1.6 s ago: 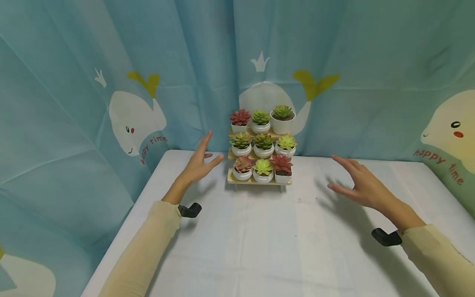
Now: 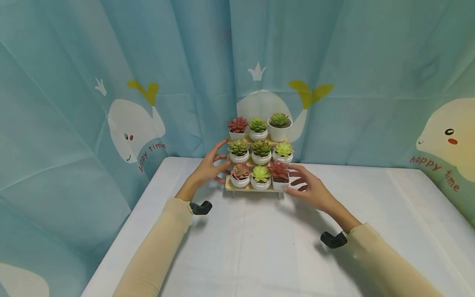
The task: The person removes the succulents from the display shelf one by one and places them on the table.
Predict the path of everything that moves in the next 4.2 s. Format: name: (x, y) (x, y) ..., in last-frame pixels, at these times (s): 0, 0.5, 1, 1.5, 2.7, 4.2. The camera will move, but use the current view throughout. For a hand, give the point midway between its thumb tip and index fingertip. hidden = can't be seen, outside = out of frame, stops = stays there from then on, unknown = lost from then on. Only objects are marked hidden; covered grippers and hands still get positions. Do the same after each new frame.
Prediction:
red succulent in square white pot: (280, 177) (280, 176) (280, 177) (282, 176) (316, 164) (312, 167)
right hand: (286, 177) (284, 178) (284, 178) (286, 178) (321, 166) (317, 168)

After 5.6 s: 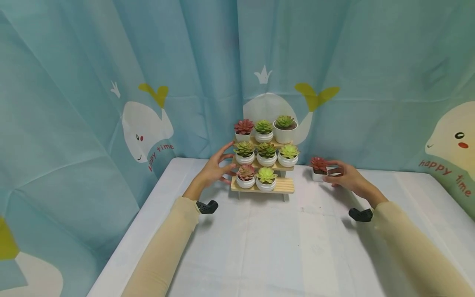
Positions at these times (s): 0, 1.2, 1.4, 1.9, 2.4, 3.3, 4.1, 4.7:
right hand: (325, 171) (332, 172) (325, 173) (303, 177) (283, 180) (270, 180) stops

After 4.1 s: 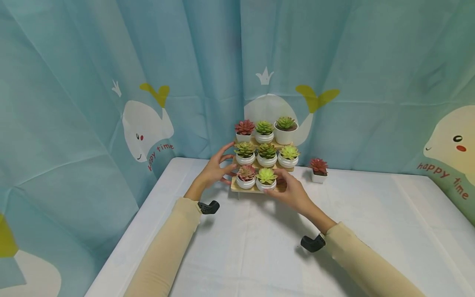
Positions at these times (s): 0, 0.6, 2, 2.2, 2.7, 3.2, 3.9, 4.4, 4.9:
light green succulent in round white pot: (266, 180) (267, 180) (295, 183) (305, 182) (333, 178) (345, 173) (350, 174) stops
right hand: (267, 182) (269, 182) (297, 184) (307, 183) (334, 181) (348, 175) (353, 174) stops

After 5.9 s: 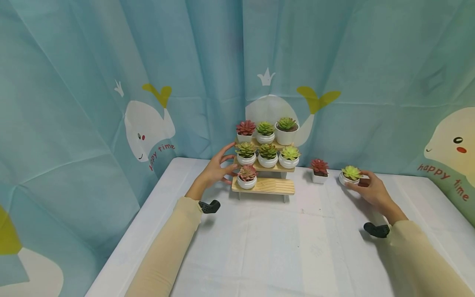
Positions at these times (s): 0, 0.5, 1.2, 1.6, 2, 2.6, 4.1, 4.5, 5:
right hand: (354, 178) (356, 177) (364, 172) (361, 169) (354, 172) (329, 173) (263, 179) (252, 179) (249, 179)

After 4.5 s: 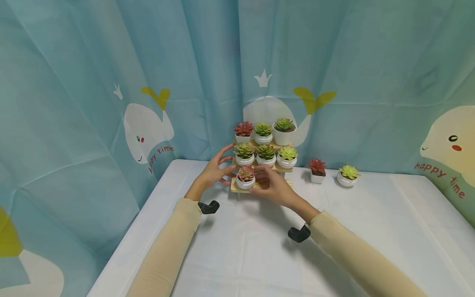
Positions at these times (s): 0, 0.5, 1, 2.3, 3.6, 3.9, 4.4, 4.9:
pink succulent in round white pot: (245, 177) (245, 177) (245, 177) (250, 181) (298, 179) (325, 175) (361, 170) (373, 170)
right hand: (251, 180) (248, 179) (247, 178) (250, 182) (300, 182) (327, 178) (364, 173) (374, 173)

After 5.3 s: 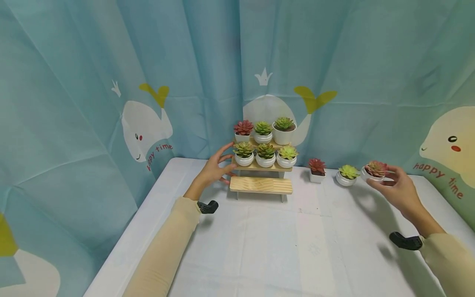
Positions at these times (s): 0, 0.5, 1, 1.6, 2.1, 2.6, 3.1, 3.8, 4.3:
pink succulent in round white pot: (375, 172) (376, 174) (373, 179) stops
right hand: (378, 174) (381, 175) (379, 180) (379, 180) (379, 180) (379, 181) (386, 177) (385, 167) (368, 159)

